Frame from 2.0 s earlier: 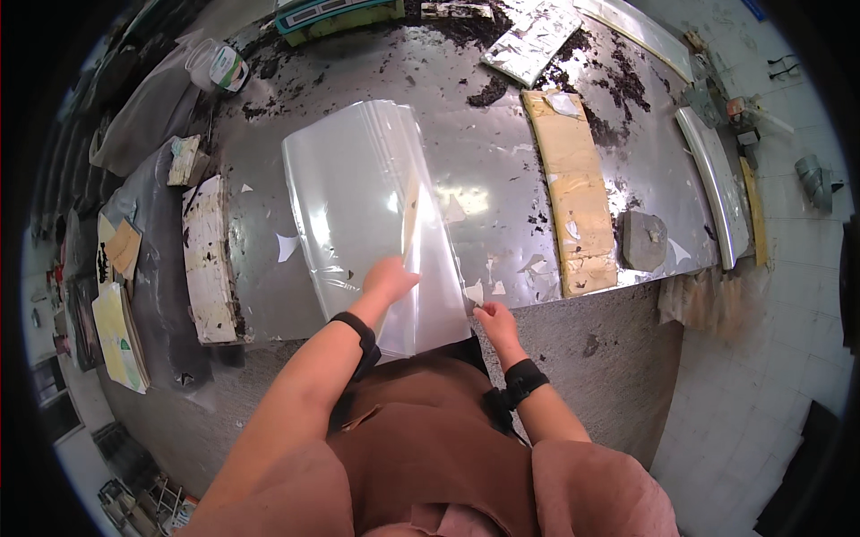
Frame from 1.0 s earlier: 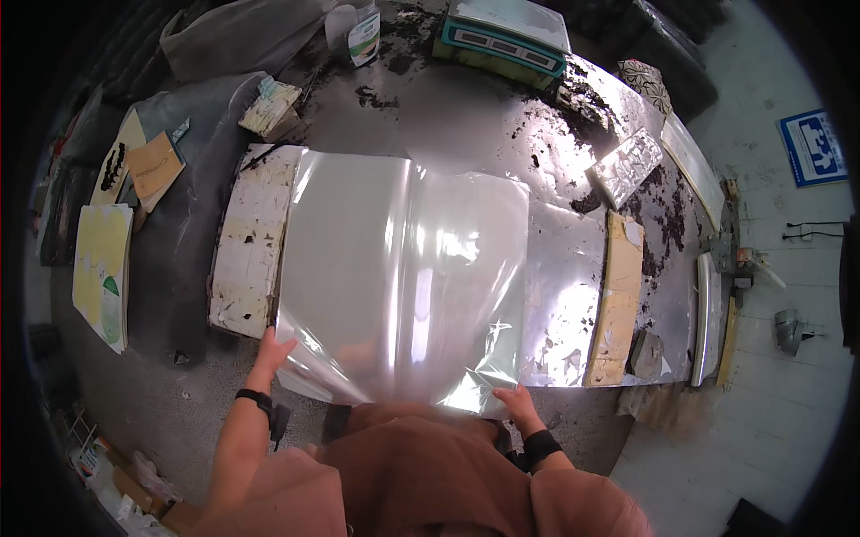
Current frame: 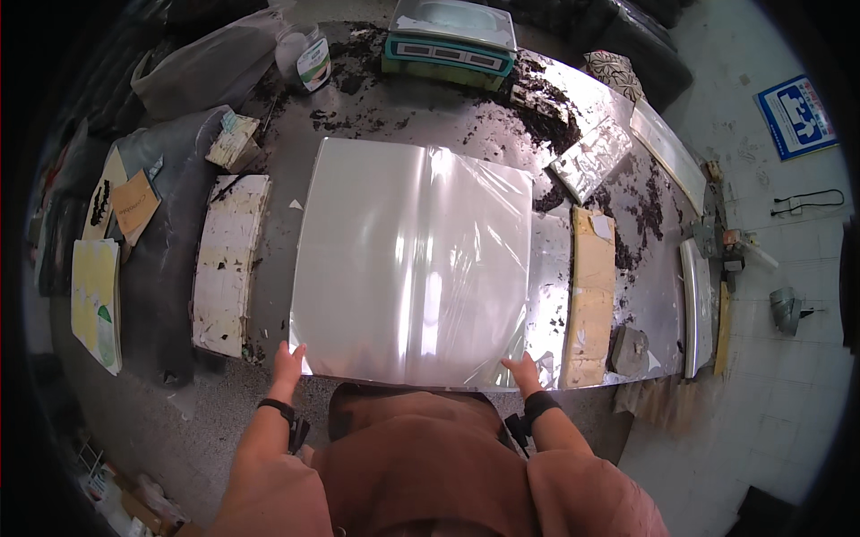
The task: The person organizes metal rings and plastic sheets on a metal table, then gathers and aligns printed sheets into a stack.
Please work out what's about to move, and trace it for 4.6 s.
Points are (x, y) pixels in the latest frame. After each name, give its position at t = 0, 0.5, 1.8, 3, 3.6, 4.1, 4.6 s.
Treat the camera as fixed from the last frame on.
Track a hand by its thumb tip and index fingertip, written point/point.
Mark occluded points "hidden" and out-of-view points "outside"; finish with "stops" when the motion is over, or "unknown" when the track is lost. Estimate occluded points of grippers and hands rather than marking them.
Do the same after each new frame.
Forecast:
stack of clear plastic sheets: (414, 264) (416, 264) (398, 259) (447, 255) stops
left hand: (304, 347)/(290, 345) (462, 366)/(471, 334) (362, 352)/(362, 350) (297, 386)/(297, 383) (608, 348)/(599, 330) (609, 346)/(585, 334) (605, 325)/(596, 311)
right hand: (499, 361)/(512, 351) (491, 351)/(515, 327) (408, 191)/(427, 175) (555, 355)/(565, 333) (611, 364)/(620, 355) (613, 367)/(609, 361) (669, 353)/(666, 345)

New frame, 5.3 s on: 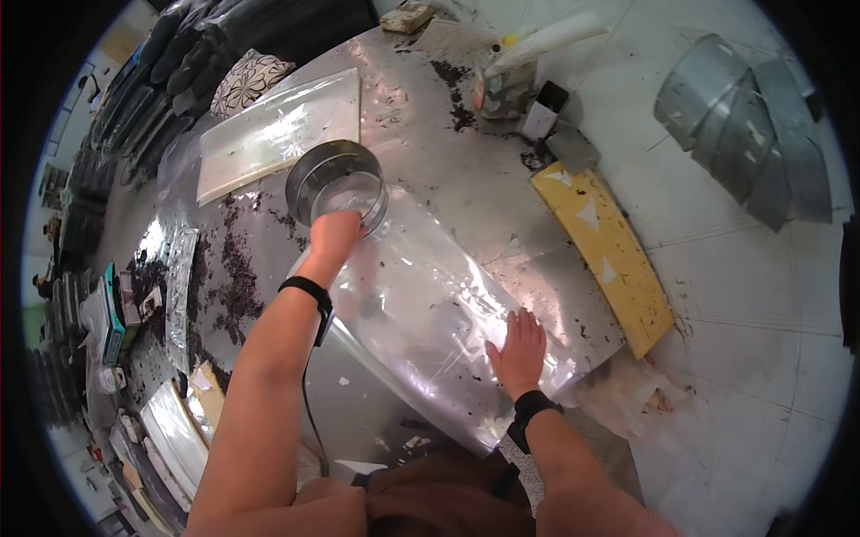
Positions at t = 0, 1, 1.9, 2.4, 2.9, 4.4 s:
metal ring: (336, 184) (331, 201) (387, 116) (308, 328) (188, 454) (187, 445)
left hand: (369, 231)/(356, 221) (325, 254)/(321, 232) (400, 148)/(394, 140) (295, 349)/(294, 306) (204, 447)/(192, 443) (339, 403)/(331, 394)
right hand: (492, 342)/(516, 314) (513, 348)/(532, 316) (493, 350)/(517, 319) (508, 338)/(524, 313) (521, 325)/(539, 300) (527, 345)/(540, 329)

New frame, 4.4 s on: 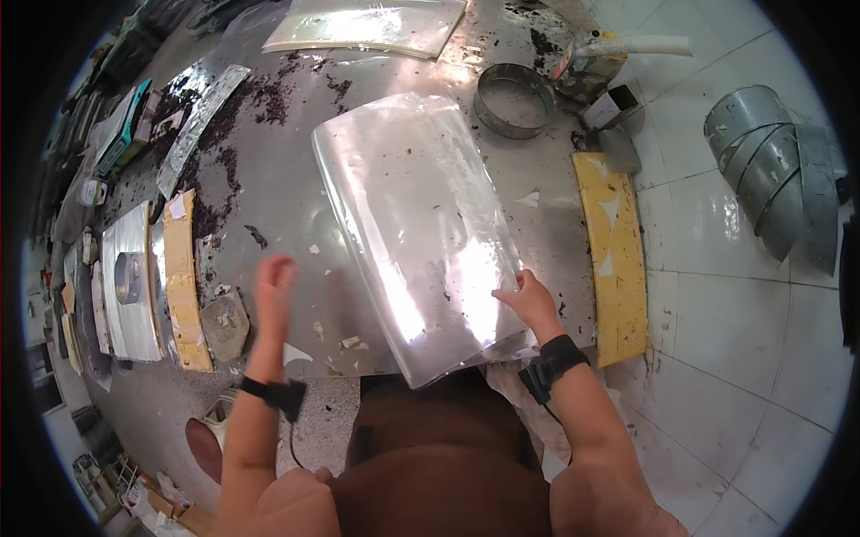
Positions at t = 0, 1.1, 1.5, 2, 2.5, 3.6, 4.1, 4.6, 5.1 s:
stack of clear plastic sheets: (419, 235) (419, 234) (421, 240) (360, 265) (385, 266) (376, 266) (364, 269) (373, 254) (369, 257)
left hand: (293, 273)/(290, 262) (464, 285)/(446, 301) (408, 290)/(407, 286) (288, 373)/(289, 358) (291, 367)/(282, 353) (363, 306)/(369, 309) (238, 326)/(280, 317) (308, 376)/(300, 373) (320, 388)/(307, 380)
right hand: (501, 291)/(518, 285) (474, 311)/(484, 299) (484, 328)/(502, 304) (510, 319)/(536, 298) (455, 380)/(456, 369) (442, 340)/(455, 326) (334, 405)/(318, 383) (526, 309)/(546, 300) (527, 301)/(543, 297)

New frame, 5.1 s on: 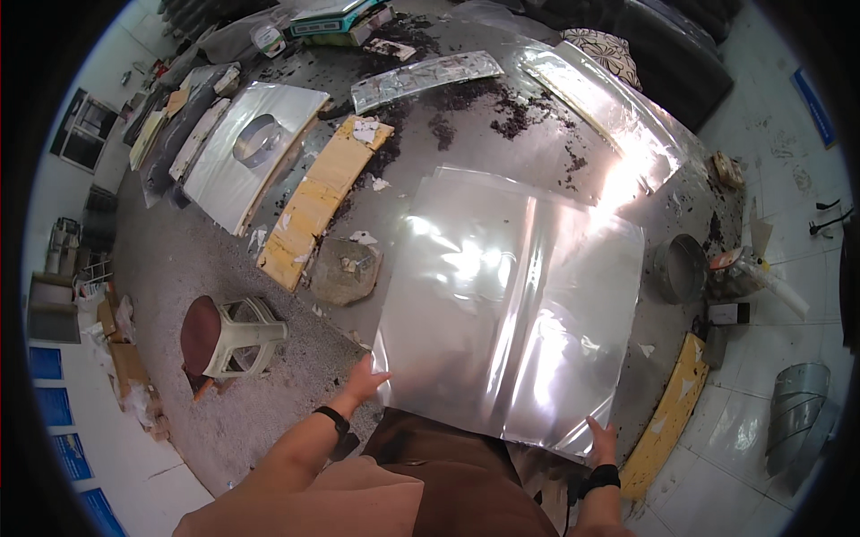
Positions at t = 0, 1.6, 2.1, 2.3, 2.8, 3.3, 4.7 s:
stack of clear plastic sheets: (511, 309) (480, 287) (483, 294) (486, 283) (514, 300) (516, 301) (337, 179)
flat gray stone: (345, 271) (345, 271) (345, 271) (345, 271) (345, 271) (345, 271) (368, 246)
left hand: (389, 377)/(380, 361) (365, 306)/(356, 296) (369, 307)/(363, 298) (345, 304)/(340, 297) (351, 296)/(351, 290) (365, 310)/(365, 303) (355, 270)/(361, 243)
right hand: (590, 419)/(598, 422) (547, 415)/(546, 431) (549, 414)/(549, 429) (536, 406)/(545, 415) (536, 417)/(536, 424) (540, 418)/(545, 427) (343, 340)/(352, 337)

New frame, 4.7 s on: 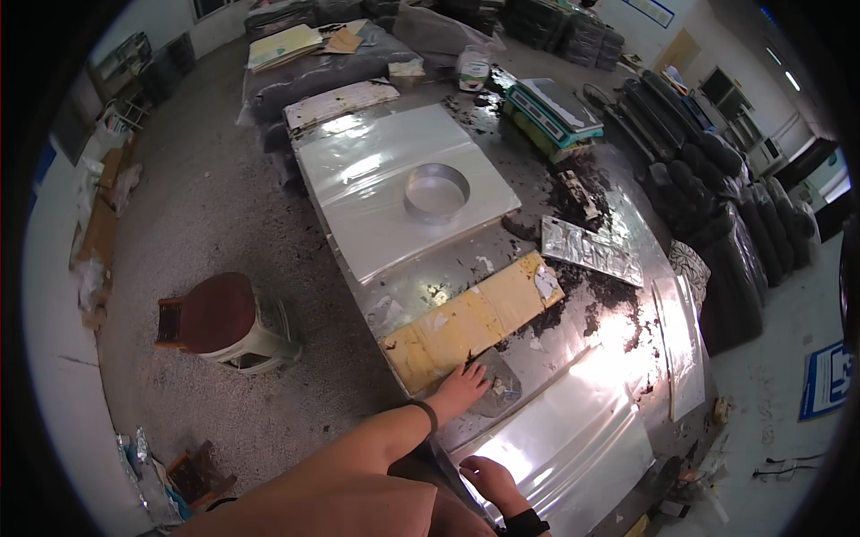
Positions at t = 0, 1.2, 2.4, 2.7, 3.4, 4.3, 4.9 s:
stack of clear plastic sheets: (400, 188) (400, 188) (382, 167) (374, 136) stops
worn white board: (341, 103) (341, 103) (341, 103) (344, 98) (346, 98) (333, 88) (333, 88)
left hand: (469, 396)/(487, 377) (269, 172)/(269, 173) (309, 158)/(309, 157) (302, 119)/(307, 103) (299, 120)/(306, 109) (322, 153)/(334, 143) (157, 167)/(159, 164)
right hand: (463, 471)/(464, 467) (429, 277)/(431, 290) (395, 264)/(394, 284) (337, 173)/(362, 167) (358, 109)/(376, 106) (370, 272)/(398, 274) (308, 150)/(321, 148)

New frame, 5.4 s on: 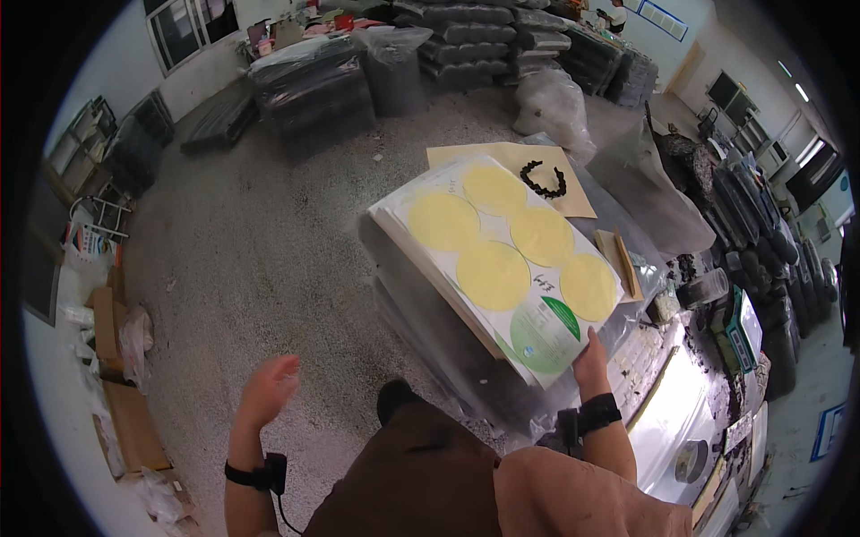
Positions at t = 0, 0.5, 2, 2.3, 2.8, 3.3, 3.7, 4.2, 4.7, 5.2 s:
sheet with yellow circles: (504, 258) (502, 251) (589, 209) (584, 208) (581, 192) stops
sheet with green labels and round cutouts: hidden hidden (497, 278) (497, 278) (495, 276) (495, 274) (479, 281) (469, 290) (507, 291) (525, 303)
left hand: (296, 379)/(294, 358) (418, 200)/(414, 177) (535, 175)/(536, 173) (524, 163)/(517, 158) (452, 209)/(451, 174) (442, 210)/(450, 184) (440, 199)/(444, 172) (427, 192)/(430, 191) (450, 239)/(455, 221) (456, 243)/(467, 224)
right hand: (589, 329)/(575, 327) (575, 363)/(587, 362) (533, 376)/(559, 374) (532, 374)/(561, 374) (539, 375)/(572, 374) (549, 379)/(562, 373) (555, 382)/(555, 381) (570, 383)/(569, 383) (579, 393)/(581, 387) (587, 407)/(590, 403)

